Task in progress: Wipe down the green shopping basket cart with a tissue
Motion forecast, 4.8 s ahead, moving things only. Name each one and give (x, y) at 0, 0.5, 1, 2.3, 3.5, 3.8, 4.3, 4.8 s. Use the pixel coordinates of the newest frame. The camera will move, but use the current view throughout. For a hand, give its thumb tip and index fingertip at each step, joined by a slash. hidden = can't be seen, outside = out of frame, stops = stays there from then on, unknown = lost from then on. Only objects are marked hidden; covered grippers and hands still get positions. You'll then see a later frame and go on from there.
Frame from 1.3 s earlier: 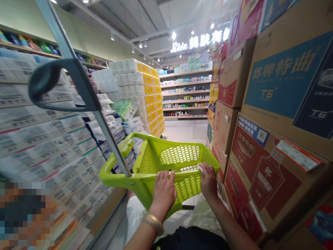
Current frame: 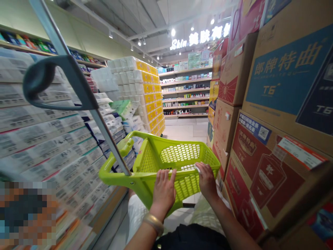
white tissue: (197, 168) (198, 168) (198, 168) (201, 167) (192, 170) (187, 172) stops
right hand: (200, 171)/(193, 164) (200, 171)/(194, 163) (200, 172)/(194, 164) (203, 169)/(197, 164) (196, 173)/(189, 166) (193, 174)/(185, 167) stops

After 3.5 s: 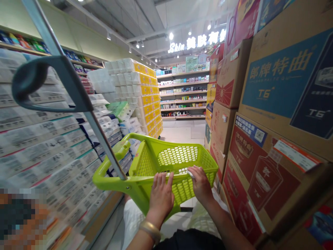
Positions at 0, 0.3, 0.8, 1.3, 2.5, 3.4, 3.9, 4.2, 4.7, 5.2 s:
white tissue: (190, 173) (185, 175) (183, 175) (184, 175) (196, 170) (209, 166) (206, 168) (193, 172) stops
left hand: (169, 191)/(172, 173) (170, 191)/(172, 173) (170, 190)/(172, 173) (170, 191)/(173, 173) (167, 186)/(170, 172) (175, 185)/(175, 169) (174, 188)/(174, 171) stops
right hand: (194, 176)/(187, 169) (191, 178)/(183, 170) (188, 179)/(180, 171) (189, 179)/(181, 171) (198, 172)/(192, 166) (210, 168)/(206, 163) (207, 171)/(203, 165) (197, 175)/(190, 168) stops

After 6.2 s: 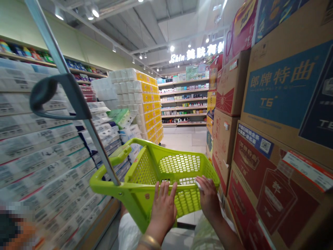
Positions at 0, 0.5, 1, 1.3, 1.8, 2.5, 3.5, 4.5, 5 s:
white tissue: (198, 184) (203, 182) (205, 181) (190, 186) (188, 186) (208, 180) (203, 180) (203, 179) (199, 178)
right hand: (201, 188)/(195, 179) (206, 186)/(199, 178) (208, 184)/(202, 176) (195, 190)/(187, 181) (194, 191)/(186, 182) (208, 183)/(203, 177) (204, 183)/(198, 176) (204, 181)/(199, 175) (202, 180)/(195, 174)

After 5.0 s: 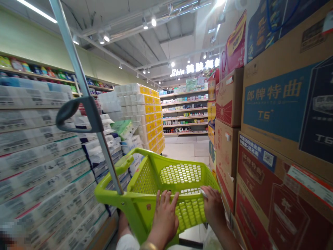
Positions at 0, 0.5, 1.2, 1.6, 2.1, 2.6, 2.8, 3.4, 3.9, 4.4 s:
green shopping basket cart: (164, 189) (165, 188) (165, 189) (165, 188) (165, 188) (164, 185) (163, 181) (163, 183) (165, 186) (164, 187)
white tissue: (203, 192) (199, 194) (208, 193) (199, 196) (202, 196) (206, 198) (197, 201) (185, 210) (191, 208) (197, 203)
left hand: (176, 217)/(177, 193) (176, 216)/(177, 194) (175, 217)/(177, 194) (174, 216)/(176, 194) (174, 215)/(176, 194) (162, 204)/(168, 189) (160, 204)/(164, 186) (167, 229)/(169, 211) (171, 235)/(171, 217) (171, 237)/(170, 224)
right hand: (206, 196)/(199, 188) (204, 197)/(197, 189) (210, 196)/(204, 190) (204, 200)/(196, 192) (206, 200)/(198, 191) (209, 199)/(202, 193) (203, 205)/(194, 198) (193, 214)/(181, 208) (197, 214)/(186, 205) (201, 209)/(192, 200)

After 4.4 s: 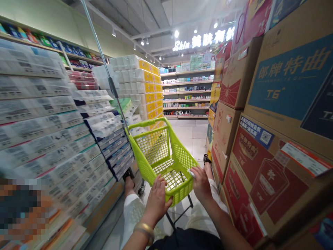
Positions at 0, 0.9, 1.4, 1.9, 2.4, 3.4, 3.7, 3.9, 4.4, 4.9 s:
white tissue: (191, 173) (191, 173) (192, 173) (189, 174) (180, 183) (170, 193) (171, 193) (180, 185) (187, 179) (182, 182)
right hand: (195, 178)/(188, 171) (193, 179)/(186, 171) (194, 179)/(187, 171) (193, 180)/(185, 172) (186, 187)/(176, 180) (178, 196)/(166, 193) (179, 195)/(168, 190) (185, 188)/(175, 183) (190, 184)/(181, 177) (186, 186)/(178, 179)

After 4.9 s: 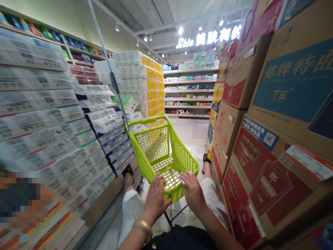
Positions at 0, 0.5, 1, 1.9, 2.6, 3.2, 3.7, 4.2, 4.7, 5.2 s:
white tissue: (182, 180) (175, 187) (177, 186) (177, 186) (185, 179) (175, 189) (171, 192) (173, 190) (178, 185) (185, 180)
right hand: (186, 184)/(177, 178) (181, 190)/(171, 182) (182, 189)/(173, 181) (179, 188)/(173, 182) (185, 182)/(180, 178) (176, 193)/(172, 185) (179, 195)/(170, 185) (180, 190)/(171, 185) (183, 188)/(174, 181) (188, 183)/(181, 175)

